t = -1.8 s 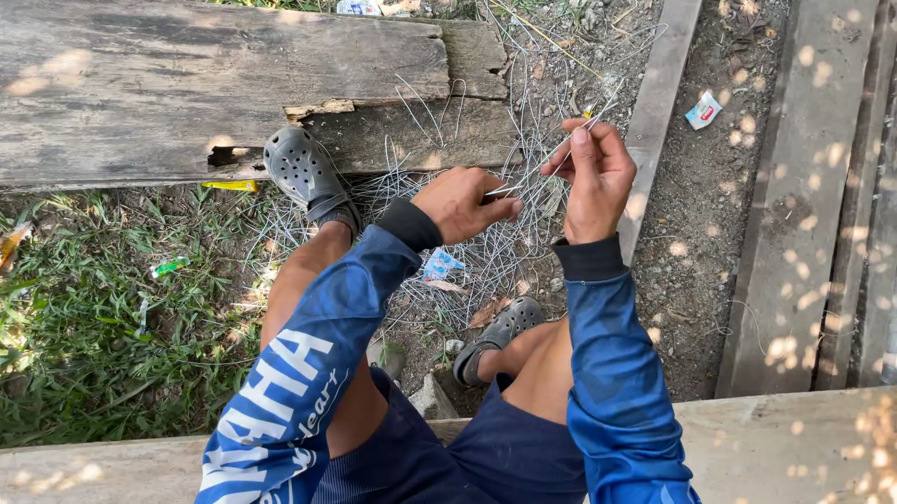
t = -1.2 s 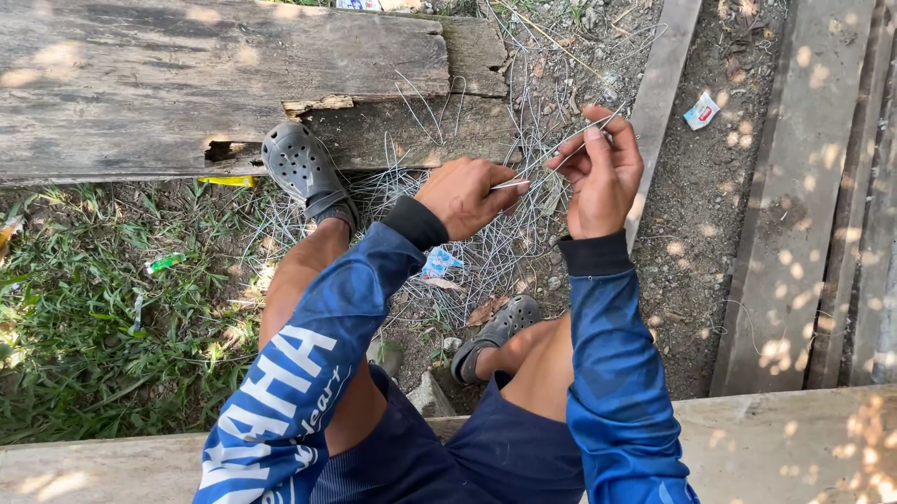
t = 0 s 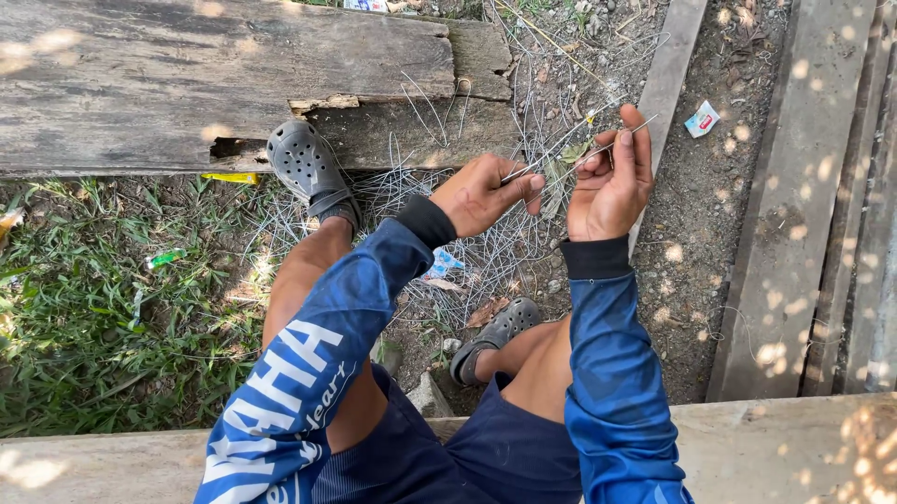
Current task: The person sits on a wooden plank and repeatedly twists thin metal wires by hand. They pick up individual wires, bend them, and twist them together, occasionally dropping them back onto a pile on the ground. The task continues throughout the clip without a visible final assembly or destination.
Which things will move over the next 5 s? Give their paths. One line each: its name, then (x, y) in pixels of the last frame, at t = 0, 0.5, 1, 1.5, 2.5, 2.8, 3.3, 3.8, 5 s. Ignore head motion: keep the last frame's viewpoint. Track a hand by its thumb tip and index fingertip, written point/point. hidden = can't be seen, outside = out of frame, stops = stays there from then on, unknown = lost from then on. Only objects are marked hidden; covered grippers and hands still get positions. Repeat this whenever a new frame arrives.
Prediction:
bent silver wire piece: (524, 171) (510, 183) (508, 180) (510, 184) (462, 127) (462, 124) (455, 119) (457, 119) (421, 98)
thin silver wire: (603, 148) (585, 151) (586, 151) (586, 150) (540, 143) (539, 143) (535, 145) (535, 130) (454, 155)
left hand: (542, 181)/(531, 213) (535, 203)/(520, 227) (532, 199)/(513, 230) (538, 213)/(519, 232) (493, 149)/(495, 169) (495, 149)/(497, 168) (491, 150)/(492, 165) (492, 138)/(493, 154) (446, 78)/(462, 122)
right hand: (627, 136)/(631, 114) (599, 141)/(597, 114) (611, 136)/(601, 113) (620, 126)/(606, 110) (558, 149)/(564, 130) (560, 142)/(566, 127) (560, 143)/(570, 140) (571, 140)/(608, 98) (454, 212)/(445, 198)

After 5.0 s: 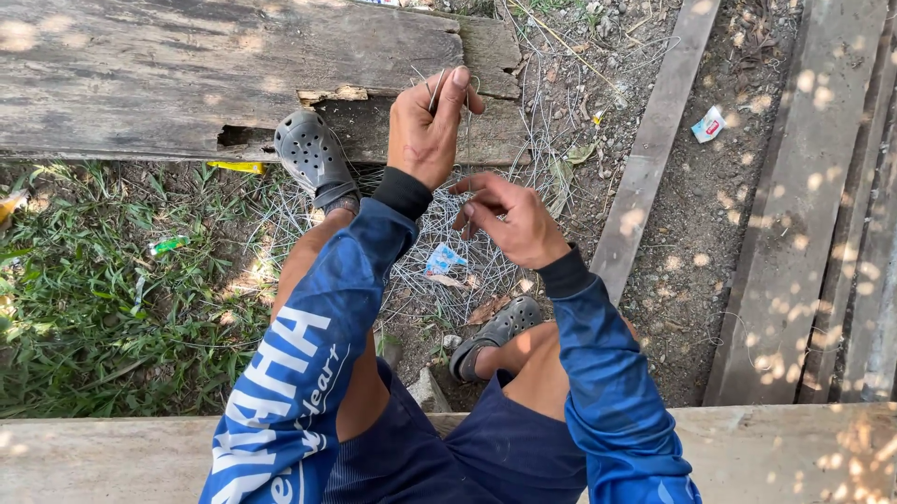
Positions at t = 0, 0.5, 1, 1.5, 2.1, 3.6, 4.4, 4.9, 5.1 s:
bent silver wire piece: (436, 92) (438, 89) (435, 86) (417, 87) (424, 82) (454, 92) (444, 88) (418, 80) (429, 82)
thin silver wire: (465, 151) (462, 158) (445, 191) (448, 191) (457, 157) (474, 152) (470, 149) (453, 152) (457, 152)
left hand: (461, 73)/(475, 118) (462, 70)/(473, 123) (453, 65)/(461, 122) (425, 67)/(440, 112) (449, 60)/(460, 107) (468, 76)/(472, 128) (470, 72)/(472, 130) (439, 55)/(447, 113) (450, 58)/(454, 113)
right hand: (462, 208)/(454, 194) (453, 219)/(445, 198) (442, 223)/(434, 208) (451, 215)/(437, 200) (457, 210)/(443, 185) (471, 185)/(466, 169) (468, 188)/(462, 167) (464, 190)/(466, 169) (464, 186)/(471, 176)

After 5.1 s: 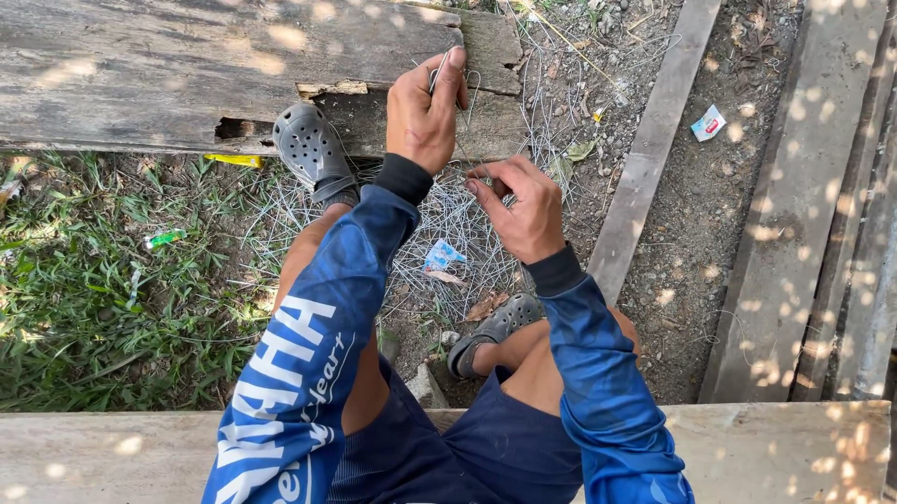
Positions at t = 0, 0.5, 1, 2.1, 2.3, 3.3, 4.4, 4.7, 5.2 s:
bent silver wire piece: (436, 76) (441, 79) (462, 98) (500, 125) (499, 129) (483, 111) (390, 78) (398, 72) (474, 114)
thin silver wire: (462, 147) (466, 149) (474, 168) (491, 171) (491, 168) (490, 151) (448, 144) (457, 143) (503, 154)
left hand: (458, 52)/(460, 108) (462, 58)/(458, 106) (491, 81)/(470, 128) (521, 140)/(500, 143) (524, 138)/(507, 138) (511, 106)/(474, 129) (397, 31)/(439, 86) (409, 38)/(452, 80) (497, 101)/(515, 141)
right hand: (469, 182)/(476, 172) (480, 187)/(458, 166) (462, 193)/(465, 202) (479, 184)/(484, 199) (475, 182)/(482, 206) (478, 179)/(492, 193) (468, 213)/(444, 190) (479, 204)/(457, 193) (514, 163)/(503, 172)

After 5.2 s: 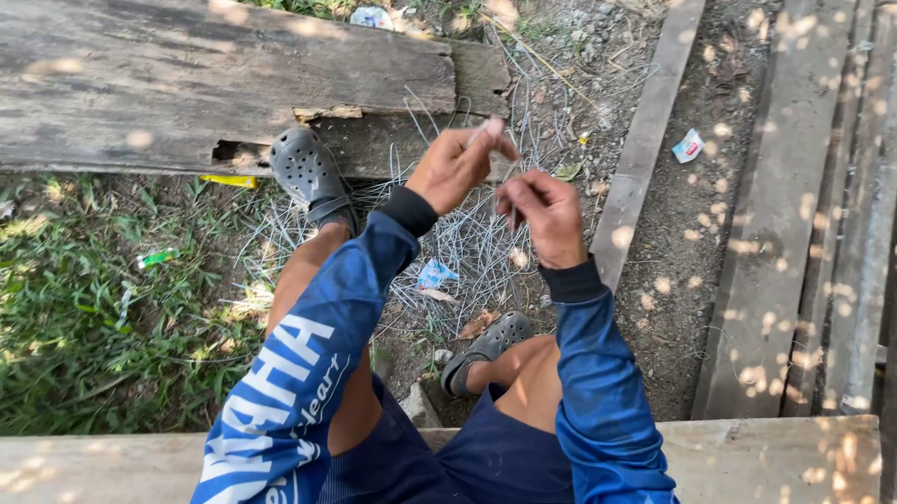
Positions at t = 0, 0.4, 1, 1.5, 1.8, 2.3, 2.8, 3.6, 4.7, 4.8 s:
bent silver wire piece: (472, 139) (422, 99) (441, 105) (433, 100) (434, 98) (458, 116) (476, 133) (463, 147) (382, 134) (373, 135)
thin silver wire: (500, 175) (485, 159) (480, 163) (457, 178) (452, 181) hidden hidden hidden hidden hidden
left hand: (494, 127)/(511, 163) (431, 84)/(476, 129) (450, 92)/(492, 141) (444, 85)/(490, 136) (443, 84)/(490, 135) (468, 102)/(503, 155) (491, 122)/(506, 167) (483, 139)/(464, 166) (398, 129)/(404, 154) (390, 132)/(400, 154)
right hand: (510, 183)/(500, 192) (523, 175)/(513, 164) (498, 177)/(491, 168) (457, 202)/(456, 191) (454, 205)/(452, 201) (446, 217)/(460, 200) (449, 232)/(476, 232) (433, 290)/(426, 255) (433, 269)/(425, 250) (435, 276)/(437, 251)

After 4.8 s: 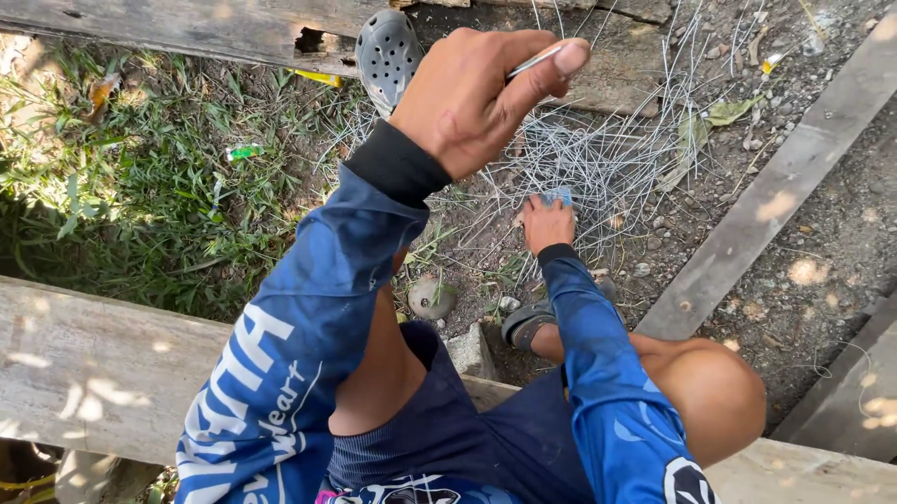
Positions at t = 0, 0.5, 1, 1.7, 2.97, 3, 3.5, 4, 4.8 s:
bent silver wire piece: (533, 60) (532, 60) (496, 57) (485, 67) (682, 31) (683, 33) (674, 84) (671, 105) (717, 124)
thin hairpin-shaped silver wire: hidden hidden hidden hidden (750, 69) (742, 72) (707, 90) (698, 98) (752, 108)
left hand: (571, 61)/(557, 93) (576, 54)/(553, 94) (527, 57)/(519, 84) (522, 67)/(535, 57) (735, 3)/(719, 66) (731, 14)/(715, 70) (712, 77)/(690, 72) (714, 91)/(676, 125) (735, 139)/(709, 143)
right hand: (527, 235)/(536, 207) (478, 235)/(459, 216) (495, 262)/(493, 255) (476, 223)/(479, 210) (754, 63)/(748, 57) (739, 73)/(733, 67) (698, 84)/(684, 91) (687, 101)/(670, 107) (751, 87)/(731, 101)

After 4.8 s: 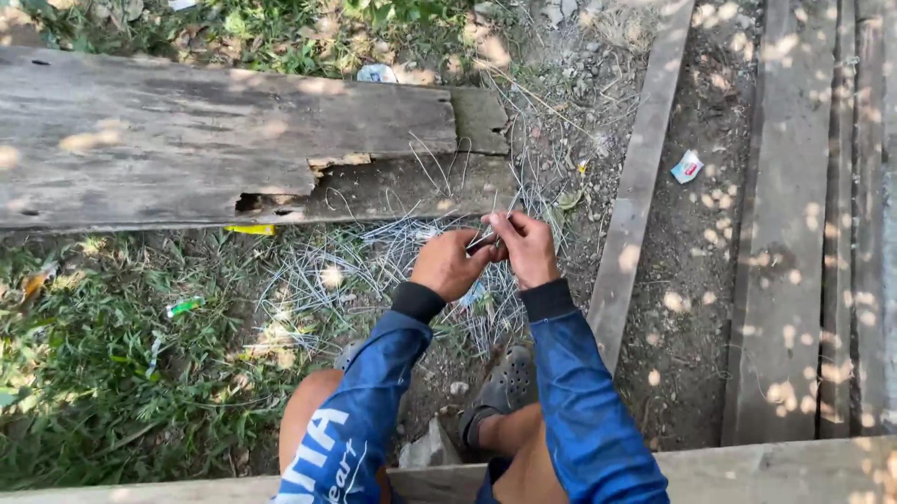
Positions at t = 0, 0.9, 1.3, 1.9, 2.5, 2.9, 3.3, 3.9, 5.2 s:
bent silver wire piece: (479, 242) (465, 217) (468, 223) (469, 227) (463, 226) (451, 193) (417, 171) (390, 161) (398, 159)
thin hairpin-shaped silver wire: (498, 228) (497, 201) (509, 210) (530, 204) (545, 209) (559, 210) (520, 215) (509, 232) (426, 221)
left hand: (490, 250)/(482, 254) (480, 221)/(477, 228) (478, 230)/(478, 233) (479, 238)/(478, 238) (468, 237)/(463, 240) (454, 204)/(452, 206) (417, 184)/(427, 190) (394, 170)/(406, 176) (405, 166)/(415, 172)
right hand: (493, 216)/(490, 224) (510, 194)/(509, 181) (530, 190)/(531, 179) (569, 188)/(567, 178) (577, 192)/(563, 181) (592, 202)/(586, 188) (540, 210)/(527, 201) (525, 222)/(506, 222) (433, 249)/(427, 235)

